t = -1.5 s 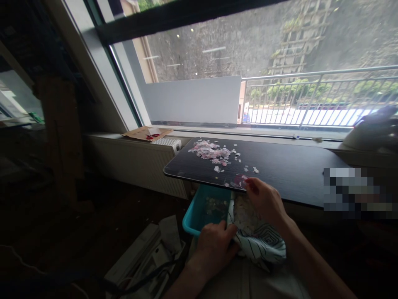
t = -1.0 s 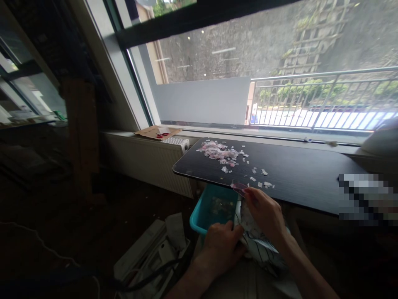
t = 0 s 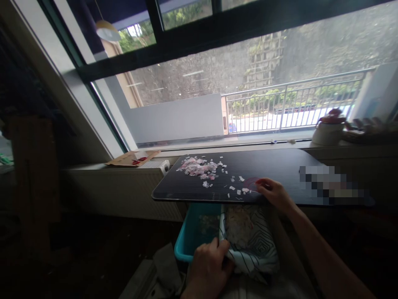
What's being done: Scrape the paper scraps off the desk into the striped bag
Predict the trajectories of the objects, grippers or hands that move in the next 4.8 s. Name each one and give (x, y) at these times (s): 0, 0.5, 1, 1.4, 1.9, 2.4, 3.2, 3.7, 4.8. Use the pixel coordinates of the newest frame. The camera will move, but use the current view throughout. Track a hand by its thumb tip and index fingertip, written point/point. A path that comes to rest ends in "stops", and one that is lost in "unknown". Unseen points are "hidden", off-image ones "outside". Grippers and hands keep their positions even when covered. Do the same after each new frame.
pink transparent protractor: (252, 184) (254, 184) (252, 173) (251, 177) (255, 176) (255, 178) (251, 178) stops
right hand: (258, 187)/(256, 184) (260, 185)/(258, 184) (255, 175)/(254, 174) (254, 178)/(253, 177) (258, 177)/(257, 177) (258, 178)/(257, 179) (254, 179)/(254, 172) (252, 181)/(250, 175) (251, 180)/(250, 174)

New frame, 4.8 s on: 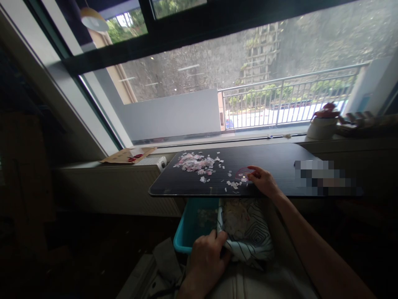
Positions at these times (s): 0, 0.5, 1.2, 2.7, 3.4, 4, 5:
pink transparent protractor: (246, 174) (242, 176) (243, 176) (239, 177) (239, 178) (246, 179) (239, 193)
right hand: (247, 175)/(246, 168) (245, 177)/(243, 170) (246, 177)/(244, 170) (244, 179)/(240, 173) (244, 180)/(239, 174) (253, 177)/(249, 173) (246, 192)/(240, 189)

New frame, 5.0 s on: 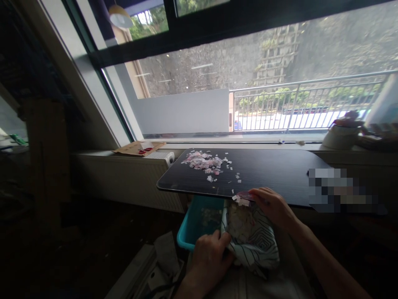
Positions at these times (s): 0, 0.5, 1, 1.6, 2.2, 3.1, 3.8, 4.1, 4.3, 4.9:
pink transparent protractor: (246, 196) (243, 196) (245, 182) (245, 193) (233, 181) (217, 176) (220, 182) (220, 184) (219, 186) (223, 176)
left hand: (227, 250)/(227, 245) (228, 252)/(227, 246) (228, 252)/(227, 245) (229, 252)/(228, 246) (231, 254)/(229, 246) stops
right hand: (254, 195)/(247, 191) (253, 196)/(247, 193) (252, 185)/(247, 182) (254, 191)/(247, 188) (237, 183)/(231, 180) (224, 179)/(219, 176) (226, 182)/(223, 179) (225, 183)/(223, 180) (224, 184)/(221, 181) (228, 176)/(227, 173)

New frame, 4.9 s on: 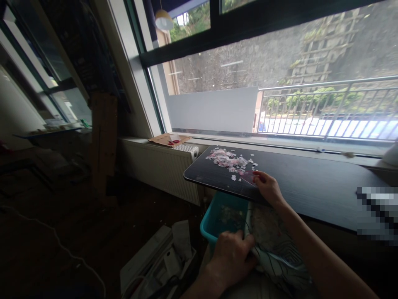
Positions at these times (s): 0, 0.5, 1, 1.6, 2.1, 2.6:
pink transparent protractor: (249, 177) (242, 175) (258, 183) (270, 185) (268, 186) (272, 188)
left hand: (254, 258)/(249, 249) (254, 258)/(249, 248) (253, 259)/(249, 248) (251, 254)/(249, 246) (251, 253)/(248, 247) (247, 251)/(247, 245)
right hand: (255, 177)/(253, 174) (248, 176)/(245, 174) (265, 180)/(262, 178) (275, 186)/(271, 182) (277, 186)/(271, 182) (280, 186)/(273, 185)

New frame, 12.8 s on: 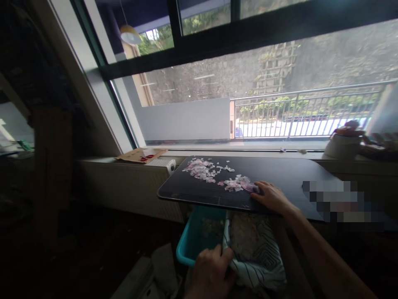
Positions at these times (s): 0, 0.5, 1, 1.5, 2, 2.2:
pink transparent protractor: (250, 188) (245, 188) (245, 183) (242, 182) (241, 184) (244, 192)
right hand: (254, 193)/(255, 183) (240, 190)/(249, 190) (248, 184)/(248, 189) (245, 186)/(243, 186) (245, 189)/(243, 190) (247, 194)/(246, 196)

